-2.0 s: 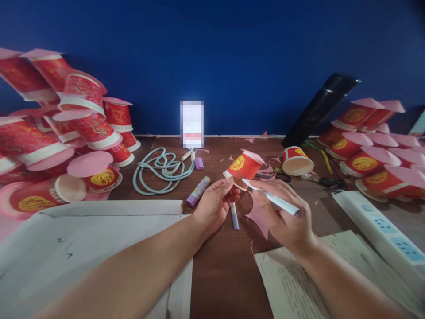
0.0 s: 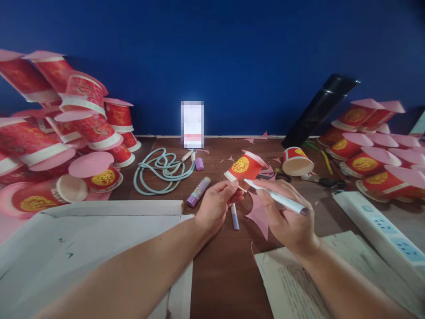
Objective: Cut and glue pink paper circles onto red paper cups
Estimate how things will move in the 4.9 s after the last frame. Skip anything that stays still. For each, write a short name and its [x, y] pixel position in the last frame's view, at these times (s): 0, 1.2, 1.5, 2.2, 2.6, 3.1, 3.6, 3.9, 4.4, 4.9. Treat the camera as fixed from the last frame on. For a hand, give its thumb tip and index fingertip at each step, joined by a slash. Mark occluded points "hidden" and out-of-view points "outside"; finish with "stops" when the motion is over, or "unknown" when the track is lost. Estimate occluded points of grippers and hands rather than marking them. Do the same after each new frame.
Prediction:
left hand: [241, 181]/[240, 187] [241, 180]/[239, 187] [238, 180]/[236, 185] [231, 178]/[233, 181] [234, 178]/[234, 183] [236, 179]/[236, 184] [238, 179]/[239, 185] [238, 179]/[239, 186] [230, 177]/[233, 180] [229, 178]/[232, 181]

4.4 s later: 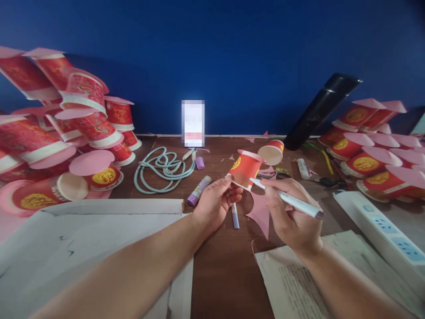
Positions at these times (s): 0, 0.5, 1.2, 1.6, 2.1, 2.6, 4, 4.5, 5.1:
white glue pen: [287, 198] [282, 200] [282, 200] [281, 202] [280, 202] [290, 198] [279, 202] [278, 202] [286, 196]
right hand: [267, 191]/[262, 183] [263, 193]/[258, 187] [262, 194]/[257, 190] [261, 196]/[256, 191] [261, 195]/[257, 192] [269, 191]/[265, 184] [261, 196]/[258, 192] [262, 195]/[259, 192] [269, 190]/[267, 180]

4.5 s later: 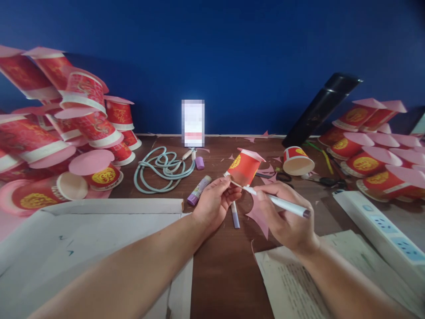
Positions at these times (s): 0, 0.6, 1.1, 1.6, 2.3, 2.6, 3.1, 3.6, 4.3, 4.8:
red paper cup with pink circle: [244, 168] [243, 167] [245, 167] [242, 175] [231, 157] [226, 150] [225, 145] [233, 144] [242, 142] [234, 147]
white glue pen: [278, 201] [286, 196] [283, 194] [276, 196] [261, 194] [282, 165] [253, 184] [264, 167] [259, 170] [249, 178]
left hand: [230, 178]/[233, 180] [231, 177]/[233, 179] [242, 182]/[239, 184] [246, 193]/[248, 189] [233, 164]/[231, 169] [227, 155]/[224, 160] [225, 160]/[225, 158] [221, 159]/[222, 157] [222, 155]/[227, 157] [212, 145]/[228, 151]
right hand: [262, 195]/[258, 192] [269, 189]/[267, 180] [267, 190]/[265, 173] [260, 191]/[262, 172] [250, 189]/[249, 172] [260, 163]/[261, 146] [241, 181]/[240, 165] [248, 170]/[257, 153] [251, 166]/[251, 159] [244, 174]/[239, 165]

